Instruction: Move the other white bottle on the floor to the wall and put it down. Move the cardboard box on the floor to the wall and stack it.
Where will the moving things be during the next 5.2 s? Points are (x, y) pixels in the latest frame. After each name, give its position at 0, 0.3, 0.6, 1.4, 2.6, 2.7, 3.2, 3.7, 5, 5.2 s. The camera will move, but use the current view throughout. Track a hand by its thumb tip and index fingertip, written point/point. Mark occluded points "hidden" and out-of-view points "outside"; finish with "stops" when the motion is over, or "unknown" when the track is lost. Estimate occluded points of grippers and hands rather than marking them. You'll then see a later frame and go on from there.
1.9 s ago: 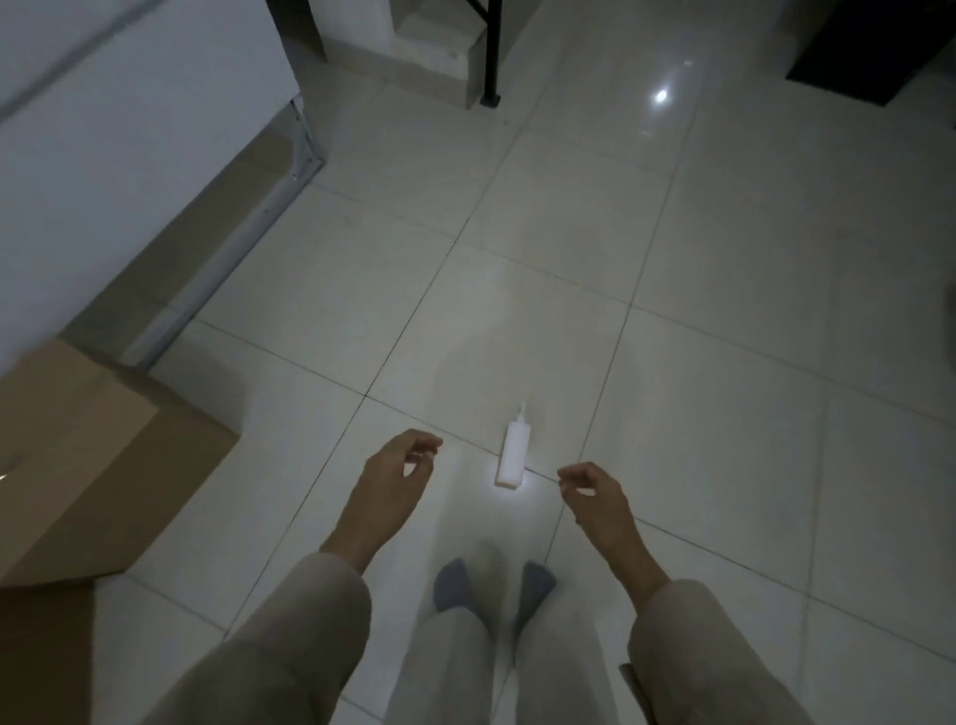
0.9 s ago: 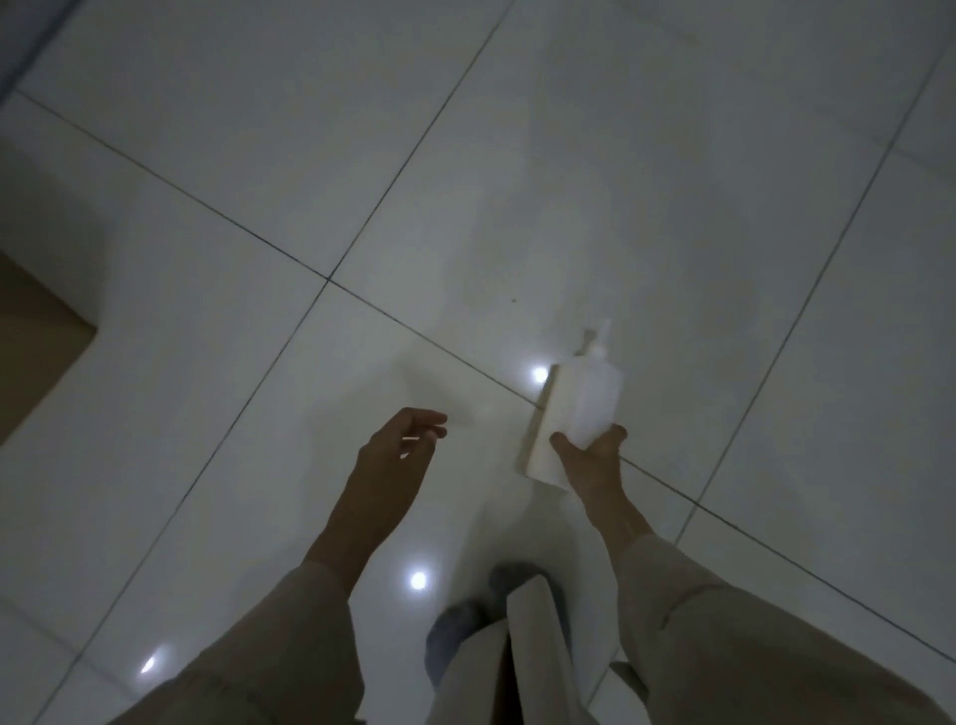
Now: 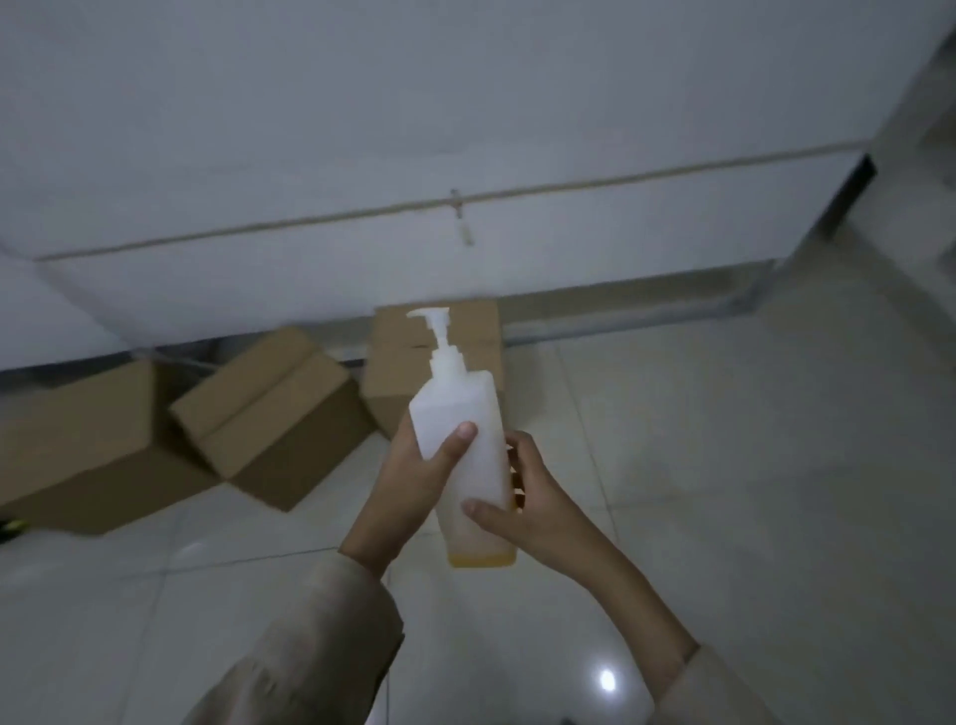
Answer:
white pump bottle with orange liquid: (465, 456) outside outside outside outside outside outside (12, 424) stops
printed cardboard box: (97, 445) (97, 445) (97, 445) (97, 445) (97, 445) (97, 445) (97, 445) (97, 445) (135, 410) (141, 411)
left hand: (456, 425)/(440, 390) outside outside outside outside outside outside outside (38, 392)/(49, 379) (47, 402)/(57, 380)
right hand: (444, 502)/(469, 436) outside outside outside outside outside outside outside/(6, 417) (59, 426)/(88, 413) (55, 424)/(91, 408)

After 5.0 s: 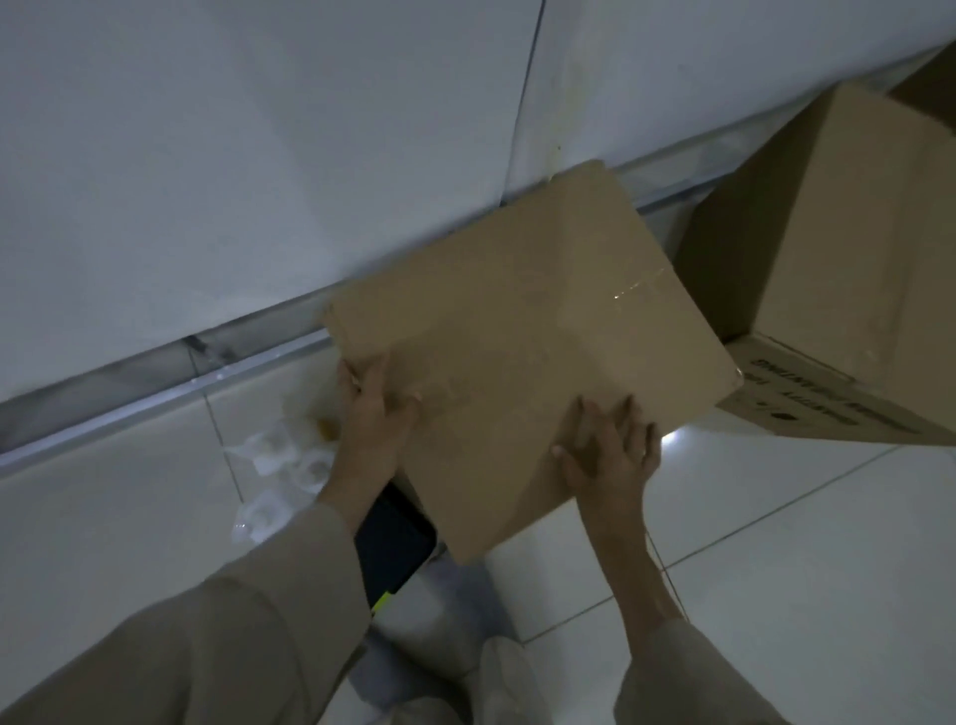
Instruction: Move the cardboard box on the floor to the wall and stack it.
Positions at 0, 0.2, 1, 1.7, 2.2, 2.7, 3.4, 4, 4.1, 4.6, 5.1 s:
printed cardboard box: (523, 351) (520, 351) (502, 358) (433, 372) (433, 372) (433, 372) (433, 372) (433, 372) (433, 372) hidden hidden
taped cardboard box: (836, 269) (836, 269) (836, 269) (834, 275) (842, 280) (835, 287) (901, 282) outside outside outside outside
left hand: (424, 384)/(384, 342) (456, 400)/(405, 339) (496, 377)/(489, 350) (863, 389)/(830, 367) (882, 316)/(822, 320) (898, 320)/(809, 326) outside/(874, 324) outside outside outside outside
right hand: (551, 446)/(585, 398) (529, 444)/(575, 383) (618, 418)/(623, 377) outside (874, 348)/(845, 316) (925, 240)/(911, 184) outside outside outside outside outside

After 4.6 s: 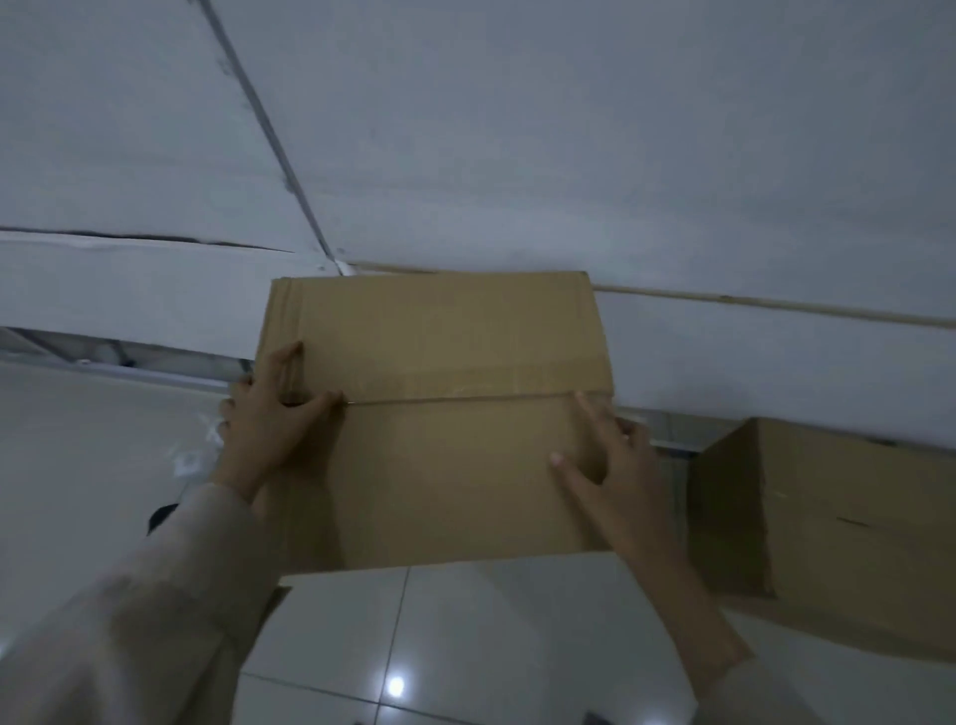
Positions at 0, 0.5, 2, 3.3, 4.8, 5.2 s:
taped cardboard box: (441, 416) (331, 413) (320, 490) stops
cardboard box with split seam: (829, 531) (829, 531) (829, 531) (854, 532) (798, 512) outside
left hand: (334, 394)/(293, 343) (254, 529)/(250, 439) (386, 501)/(404, 468) (810, 567)/(780, 522) (729, 518)/(628, 467) outside/(717, 262)
right hand: (539, 461)/(568, 397) (350, 461)/(405, 390) (446, 477)/(445, 455) outside outside outside

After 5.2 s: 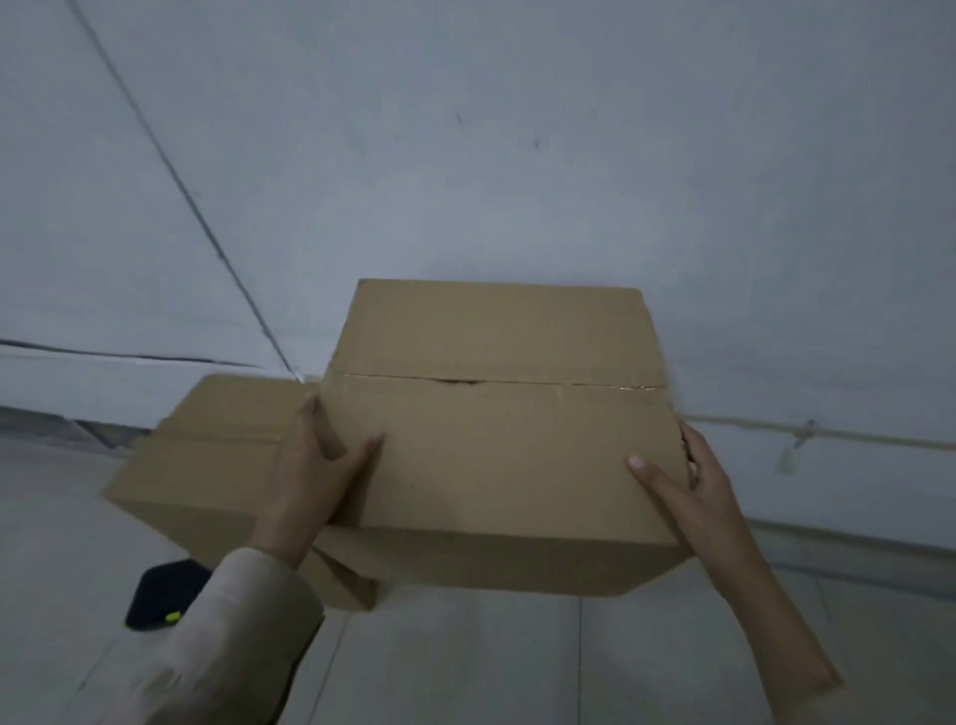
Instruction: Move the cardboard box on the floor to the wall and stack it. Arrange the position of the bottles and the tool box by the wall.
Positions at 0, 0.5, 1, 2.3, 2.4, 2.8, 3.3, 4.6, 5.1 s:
cardboard box with split seam: (500, 426) (279, 352) (225, 398) (232, 391) (235, 392) (257, 396) (330, 407) stops
left hand: (375, 426)/(308, 386) (29, 338)/outside (28, 397)/outside (6, 394)/(51, 359) (9, 395)/(51, 361) outside/(34, 376) outside outside (101, 477)/(106, 477)
right hand: (623, 453)/(655, 411) (347, 348)/(403, 295) (188, 409)/(268, 355) (172, 366)/(197, 345) (176, 366)/(196, 347) (147, 375)/(154, 367) outside (29, 429)/(20, 420) (142, 516)/(152, 500)

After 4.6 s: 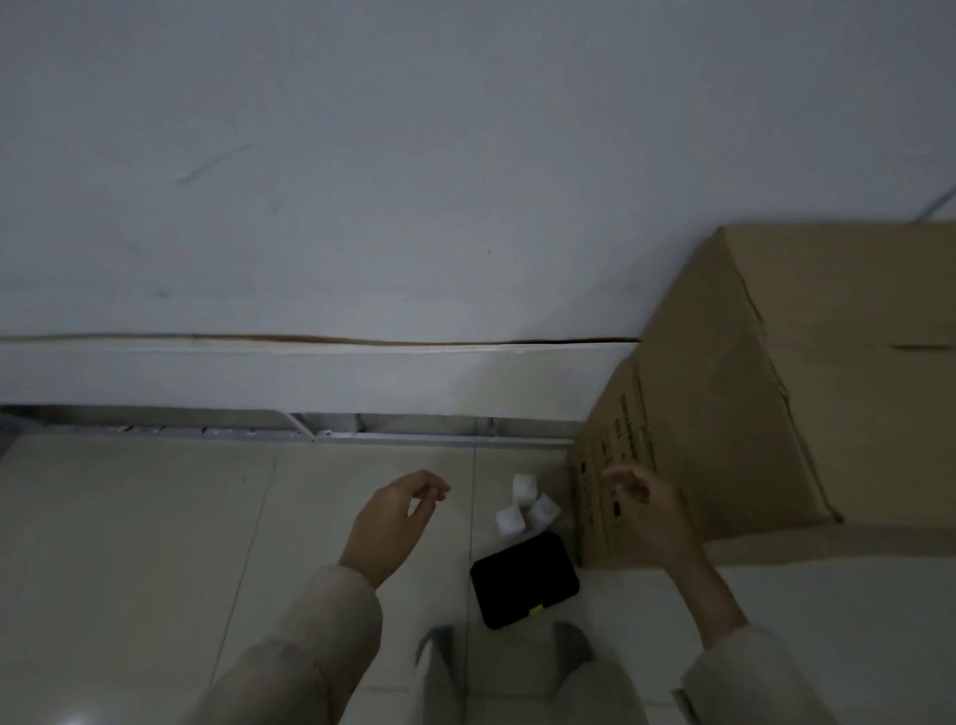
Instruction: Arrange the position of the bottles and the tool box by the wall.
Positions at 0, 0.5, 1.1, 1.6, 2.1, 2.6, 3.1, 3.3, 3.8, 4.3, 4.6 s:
white pump bottle with orange liquid: (524, 489) (524, 489) (525, 495) (522, 486) (515, 485) (526, 488) (547, 478) (552, 476) stops
white pump bottle with clear pump: (544, 511) (544, 511) (542, 515) (551, 479) (552, 454) (555, 447) stops
white pump bottle: (509, 520) (509, 520) (509, 520) (509, 520) (509, 520) (509, 520) (509, 520) (510, 524) (525, 512) (559, 504) (559, 503)
left hand: (431, 489)/(447, 494) (478, 494)/(487, 494) (522, 503)/(526, 473) (526, 494)/(525, 461) (519, 492)/(515, 457) (529, 489)/(528, 466) (511, 522)/(519, 501) (508, 542)/(521, 507) (526, 524)/(534, 501) (562, 514)/(564, 493) (543, 484)/(541, 470)
right hand: (619, 494)/(600, 483) (559, 533)/(556, 513) (530, 527)/(546, 497) (549, 488)/(557, 462) (559, 459)/(561, 435) (521, 500)/(533, 472) (542, 480)/(561, 461) (546, 477)/(565, 462) (550, 506)/(564, 488) (551, 531)/(553, 518) (548, 528)/(552, 513)

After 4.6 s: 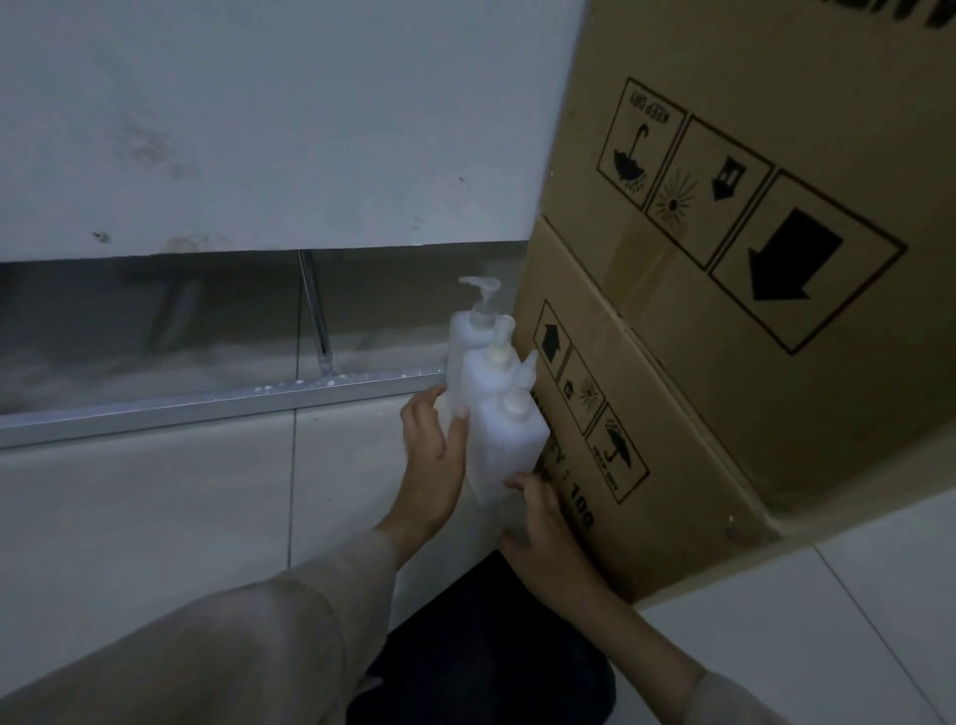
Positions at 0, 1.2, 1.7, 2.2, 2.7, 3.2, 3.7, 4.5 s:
black tool box with green latch: (485, 655) (443, 708) (409, 717) (399, 689) (380, 611) (401, 493) (400, 477) (392, 452)
left hand: (462, 400)/(451, 379) (466, 543)/(474, 516) (392, 719)/(379, 600) (382, 685)/(340, 590) (369, 621)/(318, 533) (392, 486)/(338, 448) (419, 597)/(366, 472) (283, 323)/(289, 321)
right hand: (495, 527)/(498, 482) (494, 585)/(499, 542) (411, 559)/(422, 510) (418, 652)/(472, 563) (377, 609)/(420, 510) (379, 524)/(401, 444) (414, 611)/(414, 487) (338, 419)/(358, 410)

